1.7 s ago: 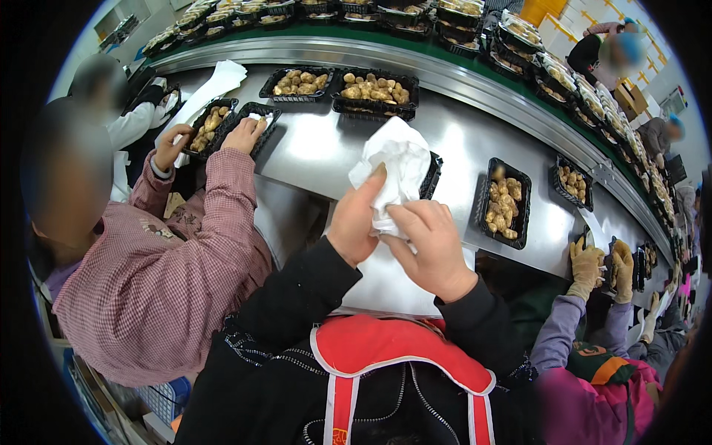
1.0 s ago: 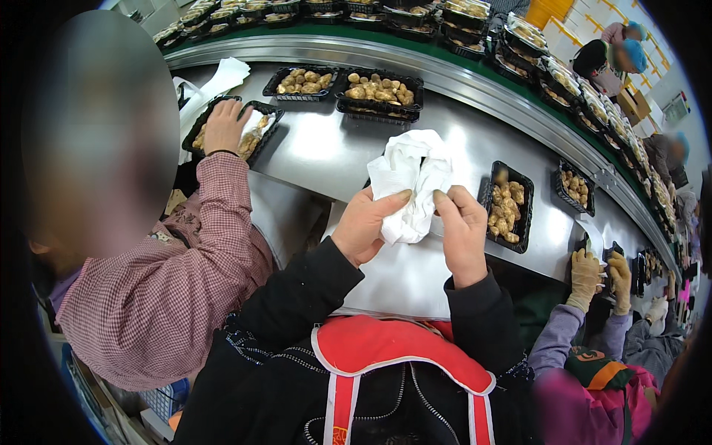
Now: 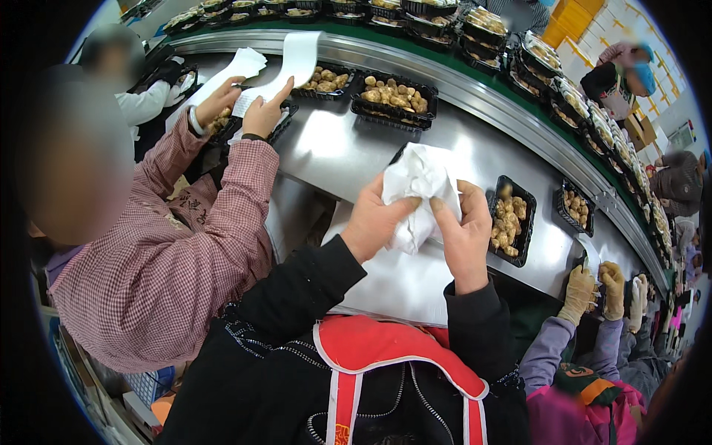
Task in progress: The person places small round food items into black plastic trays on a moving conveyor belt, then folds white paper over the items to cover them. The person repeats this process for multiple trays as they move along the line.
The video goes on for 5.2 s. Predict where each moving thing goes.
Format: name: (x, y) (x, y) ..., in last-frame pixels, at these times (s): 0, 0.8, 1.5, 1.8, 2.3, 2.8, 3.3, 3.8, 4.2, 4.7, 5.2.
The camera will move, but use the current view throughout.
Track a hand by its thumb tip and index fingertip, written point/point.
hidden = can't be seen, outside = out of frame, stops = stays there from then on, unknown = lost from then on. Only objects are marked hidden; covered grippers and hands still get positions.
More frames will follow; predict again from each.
crumpled white paper: (421, 194) (431, 183) (415, 187) (412, 198) (406, 202) (406, 198) (406, 197) (407, 199) (407, 195) (414, 189) (416, 193)
left hand: (418, 196)/(418, 176) (426, 175)/(421, 152) (411, 202)/(424, 175) (396, 201)/(411, 185) (387, 206)/(397, 187) (395, 206)/(398, 188) (396, 209)/(400, 188) (394, 206)/(414, 186) (395, 208)/(406, 191) (409, 201)/(412, 185) (410, 202)/(410, 186)
right hand: (444, 195)/(443, 189) (454, 181)/(448, 188) (414, 229)/(408, 221) (417, 222)/(414, 211) (420, 213)/(421, 198) (405, 239)/(414, 235) (415, 212)/(414, 193) (416, 212)/(419, 193) (414, 215)/(416, 201) (419, 205)/(421, 192) (427, 201)/(429, 189)

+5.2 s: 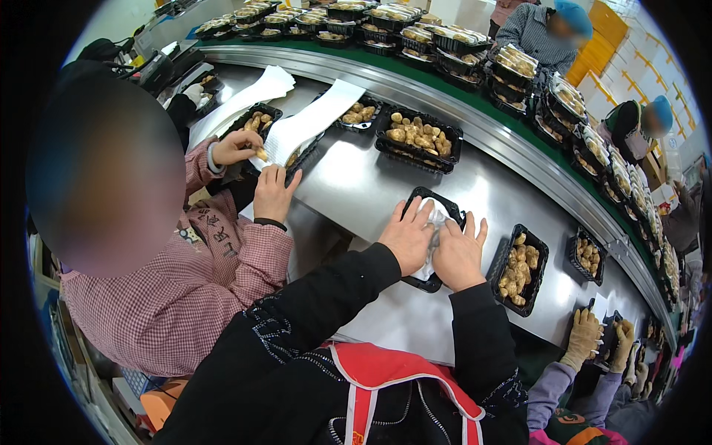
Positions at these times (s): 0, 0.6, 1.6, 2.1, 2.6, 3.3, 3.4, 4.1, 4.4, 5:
crumpled white paper: (432, 235) (437, 237) (427, 240) (428, 239) (429, 240) (430, 240) (429, 240) (429, 240) (430, 240) (440, 216)
right hand: (441, 243)/(444, 232) (452, 248)/(448, 231) (353, 379)/(371, 359) (343, 375)/(360, 359) (351, 376)/(368, 349) (348, 357)/(367, 331) (349, 357)/(367, 331) (353, 344)/(370, 324) (336, 366)/(361, 339) (430, 269)/(422, 253)

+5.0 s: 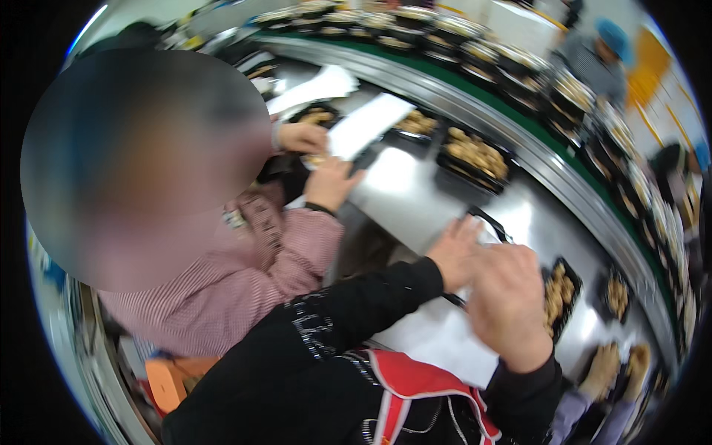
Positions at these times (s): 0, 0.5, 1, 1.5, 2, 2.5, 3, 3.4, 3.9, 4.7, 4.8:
crumpled white paper: (485, 236) (485, 248) (471, 252) (470, 255) (468, 252) (479, 253) (480, 250) (482, 251) (463, 248) (467, 252) (466, 252)
left hand: (472, 265)/(476, 245) (470, 265)/(472, 245) (458, 254)/(471, 237) (456, 254)/(469, 237) (454, 251)/(469, 235) (463, 259)/(474, 239) (465, 259)/(474, 238) (469, 258)/(475, 239) (451, 250)/(467, 233) (452, 252)/(468, 235) unknown
right hand: (476, 288)/(471, 272) (474, 282)/(480, 276) (477, 276)/(481, 269) (577, 299)/(579, 294) (563, 287)/(567, 280) (559, 284)/(565, 279) (562, 286)/(568, 282) (579, 284)/(583, 284) (579, 284)/(582, 273) (575, 299)/(592, 287) (573, 300)/(595, 288)

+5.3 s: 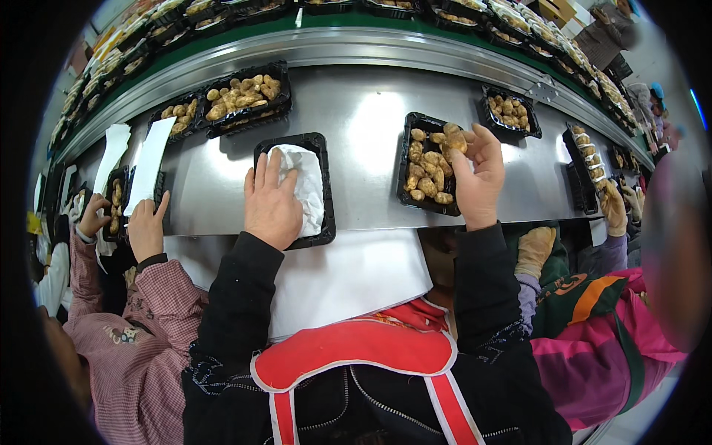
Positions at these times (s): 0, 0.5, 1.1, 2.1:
small brown mushroom: (454, 141) (448, 134) (513, 119) (465, 124)
right hand: (458, 150)/(472, 126) (467, 142)/(450, 127) (515, 134)/(514, 122) (453, 139)/(459, 129)

